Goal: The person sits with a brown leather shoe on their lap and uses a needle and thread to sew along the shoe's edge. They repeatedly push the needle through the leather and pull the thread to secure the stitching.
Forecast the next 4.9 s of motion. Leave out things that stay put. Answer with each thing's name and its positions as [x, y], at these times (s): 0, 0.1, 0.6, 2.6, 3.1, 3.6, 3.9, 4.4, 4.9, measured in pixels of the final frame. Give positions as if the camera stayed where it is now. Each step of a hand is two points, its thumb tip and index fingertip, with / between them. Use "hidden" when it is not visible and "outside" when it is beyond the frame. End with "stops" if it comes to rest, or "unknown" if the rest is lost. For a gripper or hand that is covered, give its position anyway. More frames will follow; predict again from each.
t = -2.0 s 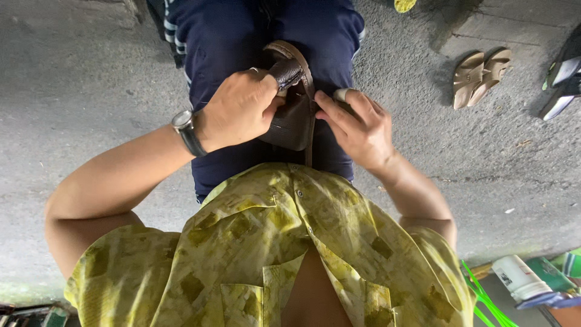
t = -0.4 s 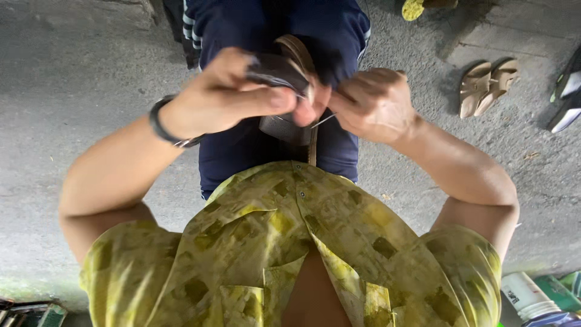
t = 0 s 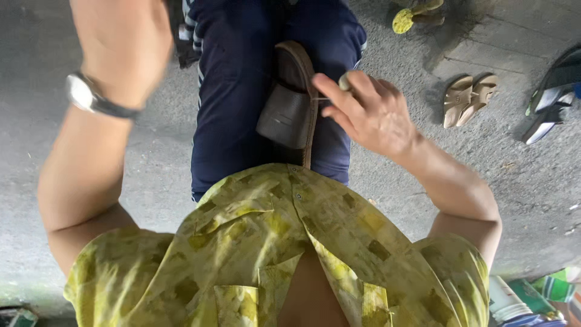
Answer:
brown leather sandal: [290, 104] [291, 103] [291, 103] [290, 104] [289, 103] [296, 102] [298, 95] [292, 102] [294, 103]
stitching awl needle: [334, 99] [339, 102] [311, 91] [331, 102] [329, 110] [342, 93] [321, 89] [324, 98] [330, 99]
dark sewing thread: [275, 82] [269, 78] hidden hidden hidden hidden hidden [305, 94] [298, 92]
left hand: [159, 31]/[164, 54] [241, 78]/[245, 65] [316, 124]/[291, 74] [252, 85]/[252, 66] [219, 22]/[215, 39] [304, 130]/[287, 78] [321, 125]/[294, 62] [290, 118]/[295, 108] [284, 112]/[277, 111]
right hand: [329, 97]/[315, 86] [344, 102]/[320, 94] [309, 103]/[320, 103] [322, 113]/[326, 77] [326, 95]/[313, 79] [347, 91]/[321, 89] [331, 92]/[316, 80] [323, 111]/[325, 96] [325, 109]/[322, 95]

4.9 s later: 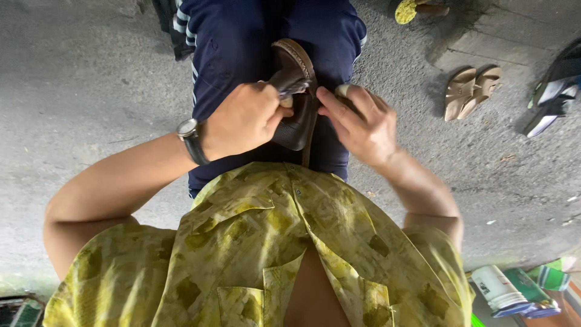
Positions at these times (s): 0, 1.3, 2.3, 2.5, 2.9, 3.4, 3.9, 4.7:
stitching awl needle: [332, 101] hidden [341, 92] [348, 87] [317, 89] [320, 91] [350, 97] [345, 100]
dark sewing thread: [300, 93] [270, 78] [250, 64] [258, 74] [219, 71] [219, 70] [256, 83] [302, 99]
left hand: [285, 114]/[278, 113] [162, 71]/[138, 15] [166, 40]/[191, 34] [119, 56]/[75, 20] [310, 125]/[284, 69] [288, 126]/[299, 128] [325, 120]/[321, 67] [288, 125]/[285, 119]
right hand: [327, 110]/[324, 96] [564, 57]/[557, 45] [338, 99]/[333, 98] [354, 90]/[321, 88] [341, 89]/[321, 88] [327, 103]/[324, 85] [346, 112]/[322, 94] [320, 113]/[320, 109]

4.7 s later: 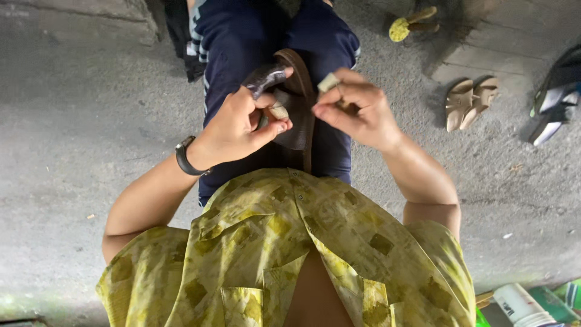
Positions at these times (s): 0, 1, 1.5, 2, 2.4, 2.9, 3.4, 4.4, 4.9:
stitching awl needle: [340, 104] [327, 105] [321, 105] [332, 84] [306, 83] [313, 90] [325, 98] [332, 90] [322, 99]
dark sewing thread: [301, 105] [280, 84] [268, 72] [257, 74] [271, 80] [291, 89] [288, 87] [283, 83] [275, 87]
left hand: [289, 127]/[286, 121] [265, 100]/[253, 80] [252, 21]/[262, 39] [152, 60]/[153, 76] [311, 115]/[288, 71] [291, 104]/[286, 92] [305, 112]/[288, 89] [265, 87]/[248, 93] [295, 81]/[278, 86]
right hand: [318, 116]/[317, 113] [380, 101]/[378, 75] [330, 73]/[298, 75] [343, 86]/[314, 86] [323, 83]/[316, 91] [318, 102]/[316, 85] [327, 108]/[321, 98] [333, 96]/[331, 86] [321, 81]/[301, 75]

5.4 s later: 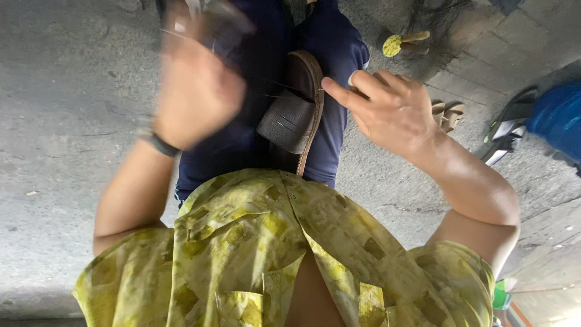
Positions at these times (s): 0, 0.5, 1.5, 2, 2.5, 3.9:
stitching awl needle: [350, 93] [321, 91] [337, 115] hidden hidden [348, 81]
dark sewing thread: [271, 89] [284, 96] [309, 109] hidden hidden [235, 55]
left hand: [229, 70]/[230, 46] [295, 108]/[275, 104] [323, 110]/[296, 75] [237, 58]/[239, 67] [270, 85]/[263, 96] [325, 105]/[299, 79]
right hand: [356, 92]/[327, 87] [329, 96]/[336, 95] [319, 119]/[316, 115] [536, 90]/[539, 99] [429, 67]/[388, 96] [373, 88]/[335, 81]

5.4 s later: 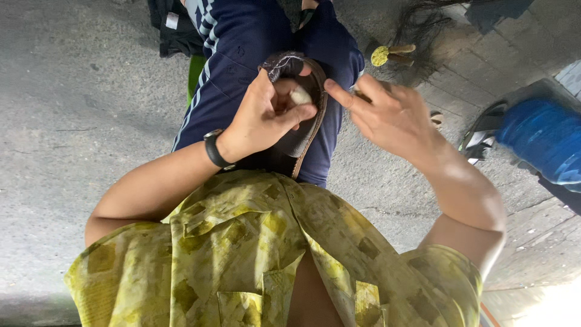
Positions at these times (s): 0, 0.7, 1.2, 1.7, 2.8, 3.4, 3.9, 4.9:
stitching awl needle: [354, 94] [342, 109] [347, 106] [353, 82] [336, 83] [329, 85] [327, 89] [354, 108]
dark sewing thread: [240, 62] [301, 102] [306, 106] hidden hidden [232, 59] [237, 55] [310, 106]
left hand: [321, 112]/[310, 87] [279, 119]/[277, 117] [288, 99]/[268, 81] [275, 96]/[261, 85] [266, 93]/[282, 52] [318, 111]/[291, 111] [309, 102]/[302, 81] [301, 104]/[286, 78]
right hand: [350, 106]/[327, 90] [335, 116]/[324, 111] [341, 121]/[343, 113] [355, 88]/[354, 85] [359, 84]/[333, 81] [340, 88]/[345, 87] [346, 101]/[325, 87] [344, 126]/[344, 119]

